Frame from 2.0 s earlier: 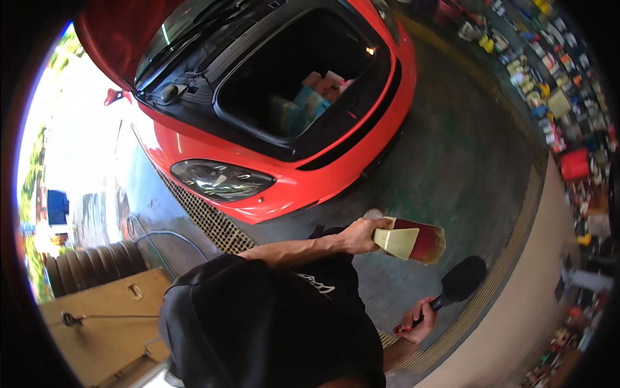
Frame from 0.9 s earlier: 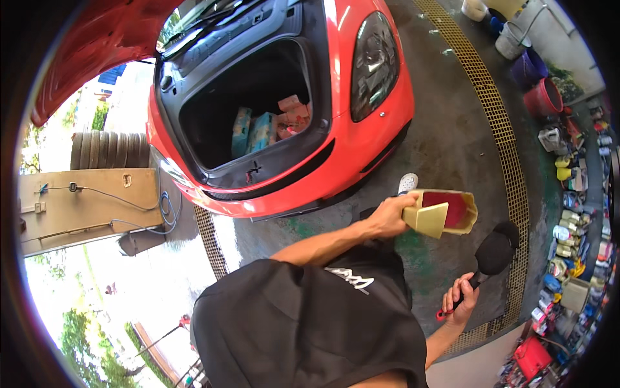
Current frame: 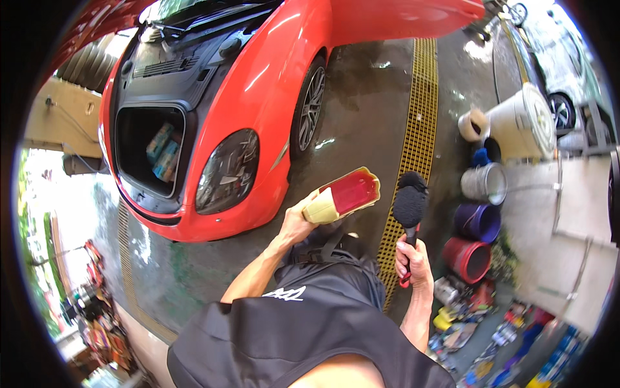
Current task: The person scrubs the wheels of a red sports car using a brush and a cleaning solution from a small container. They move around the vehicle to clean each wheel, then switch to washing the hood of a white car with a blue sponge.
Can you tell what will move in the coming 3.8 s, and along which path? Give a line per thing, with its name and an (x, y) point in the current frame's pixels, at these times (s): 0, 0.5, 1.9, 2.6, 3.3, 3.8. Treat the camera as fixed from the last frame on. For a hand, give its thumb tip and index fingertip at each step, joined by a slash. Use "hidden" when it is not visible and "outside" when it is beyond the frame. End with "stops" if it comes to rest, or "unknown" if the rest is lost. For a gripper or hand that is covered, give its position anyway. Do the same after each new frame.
cut-open yellow plastic jug: (342, 196) (347, 141) (338, 160) (338, 160) (340, 160) (343, 168)
red-handled black tire brush: (410, 223) (392, 112) (413, 168) (350, 130) (331, 128) (321, 130)
left hand: (322, 221)/(320, 194) (340, 162)/(336, 158) (401, 166)/(394, 172) (362, 174)/(351, 175) (348, 174)/(339, 168) (349, 180)/(339, 174)
right hand: (398, 244)/(398, 247) (398, 125)/(403, 130) (395, 162)/(406, 162) (359, 129)/(358, 129) (341, 131)/(343, 135) (331, 127)/(330, 134)

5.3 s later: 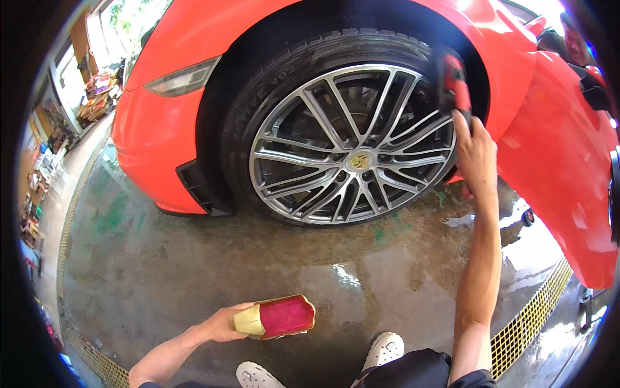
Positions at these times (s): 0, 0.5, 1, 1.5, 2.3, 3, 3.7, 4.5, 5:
red-handled black tire brush: (459, 107) (445, 208) (469, 132) (425, 218) (405, 219) (416, 213) (290, 248) (284, 215) (266, 204)
left hand: (249, 336)/(257, 310) (245, 338)/(245, 313) (238, 341)/(237, 315) (238, 338)/(239, 313) (238, 337)/(240, 312) (247, 336)/(249, 312) (257, 335)/(257, 323) stops
right hand: (453, 126)/(457, 120) (446, 206)/(441, 220) (462, 147)/(476, 139) (420, 225)/(427, 225) (394, 221)/(398, 230) (420, 206)/(406, 213) (295, 234)/(281, 242) (294, 234)/(305, 226) (275, 227)/(288, 214)

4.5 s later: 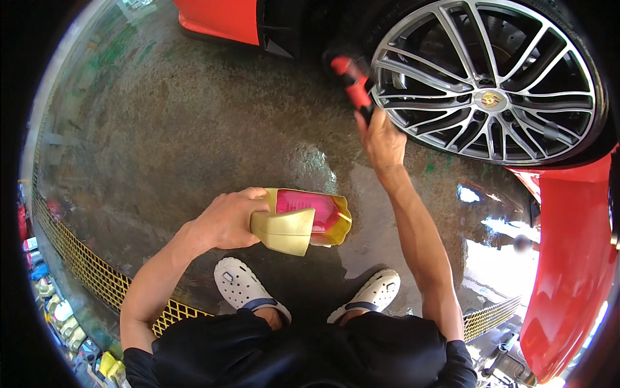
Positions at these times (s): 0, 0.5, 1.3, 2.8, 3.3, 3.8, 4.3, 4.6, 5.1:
red-handled black tire brush: (356, 89) (355, 65) (449, 175) (563, 76) (368, 61) (525, 23) (340, 82) (344, 71) (593, 125)
left hand: (257, 235)/(265, 217) (255, 236)/(261, 214) (257, 235)/(262, 214) (254, 229)/(262, 200) (258, 228)/(267, 202) (259, 228)/(267, 206) (259, 228)/(267, 206) (260, 231)/(272, 198) (252, 227)/(263, 197)
right hand: (357, 117)/(376, 115) (351, 99)/(376, 92) (452, 190)/(462, 190) (546, 85)/(547, 96) (371, 94)/(392, 89) (515, 22)/(476, 12) (332, 109)/(351, 109) (360, 111)/(386, 103) (583, 140)/(581, 148)

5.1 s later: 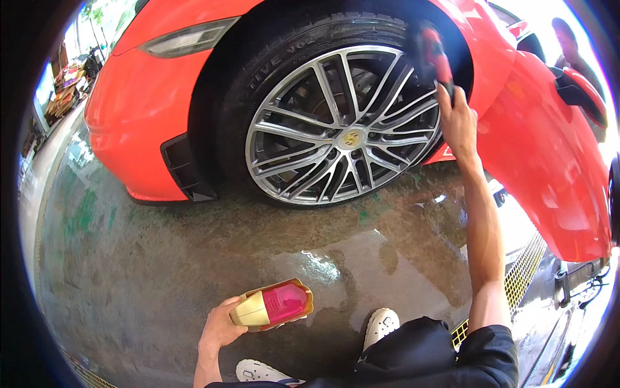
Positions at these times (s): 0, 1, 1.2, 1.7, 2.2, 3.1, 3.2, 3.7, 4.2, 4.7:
cut-open yellow plastic jug: (272, 305) (263, 307) (262, 307) (249, 306) (244, 309) (266, 306) (270, 305) (275, 304) stops
red-handled black tire brush: (439, 68) (430, 62) (452, 97) (415, 199) (438, 138) (441, 96) (413, 79) (256, 124) (453, 107) (348, 217)
left hand: (246, 326)/(244, 304) (237, 331)/(234, 304) (237, 331)/(235, 305) (228, 329)/(221, 304) (227, 335)/(217, 309) (244, 329)/(240, 306) (245, 329)/(242, 304) (250, 324)/(247, 300) (252, 327)/(245, 305) (258, 326)/(251, 316)
right hand: (438, 91)/(446, 96) (447, 86)/(457, 68) (454, 122)/(466, 110) (413, 207)/(416, 211) (431, 151)/(430, 155) (434, 101)/(423, 115) (401, 87)/(402, 104) (281, 150)/(305, 137) (445, 117)/(443, 127) (340, 208)/(341, 214)

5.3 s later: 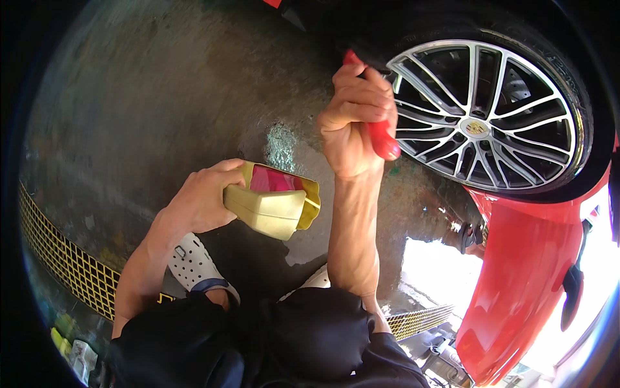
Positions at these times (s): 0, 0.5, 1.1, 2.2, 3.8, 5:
cut-open yellow plastic jug: (272, 199) (270, 200) (274, 210) hidden outside (498, 355)
red-handled black tire brush: (366, 89) (422, 123) (334, 203) hidden outside (488, 370)
left hand: (236, 209)/(238, 190) (229, 214)/(241, 192) (241, 235)/(246, 218) unknown
right hand: (382, 75)/(376, 71) (421, 185)/(403, 188) (342, 251)/(332, 250) unknown

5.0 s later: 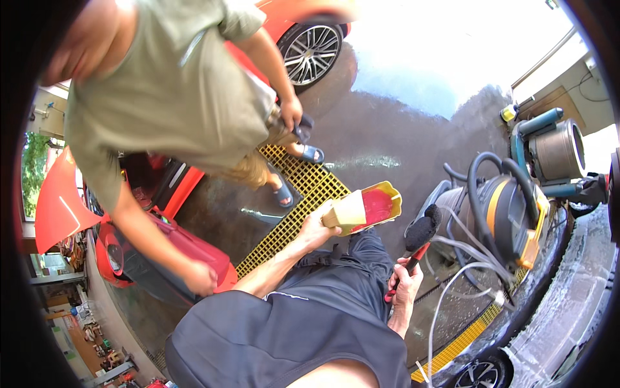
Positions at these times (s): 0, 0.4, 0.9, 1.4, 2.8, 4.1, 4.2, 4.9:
cut-open yellow plastic jug: (362, 209) (408, 112) (453, 49) (491, 37) (512, 91) (512, 96) (512, 96) hidden
red-handled black tire brush: (417, 247) (481, 129) (492, 78) (522, 67) (504, 89) (503, 97) stops
left hand: (342, 230)/(342, 204) (391, 133)/(383, 113) (437, 50)/(433, 40) (479, 31)/(478, 28) (508, 82)/(511, 88) (491, 47)/(491, 50) (492, 49)/(491, 52) (514, 86)/(512, 88)
right hand: (397, 265)/(400, 262) (472, 144)/(472, 142) (486, 77)/(486, 78) (519, 62)/(519, 63) (510, 86)/(504, 82) (445, 28)/(440, 28) (442, 25)/(439, 25) (454, 36)/(452, 39)

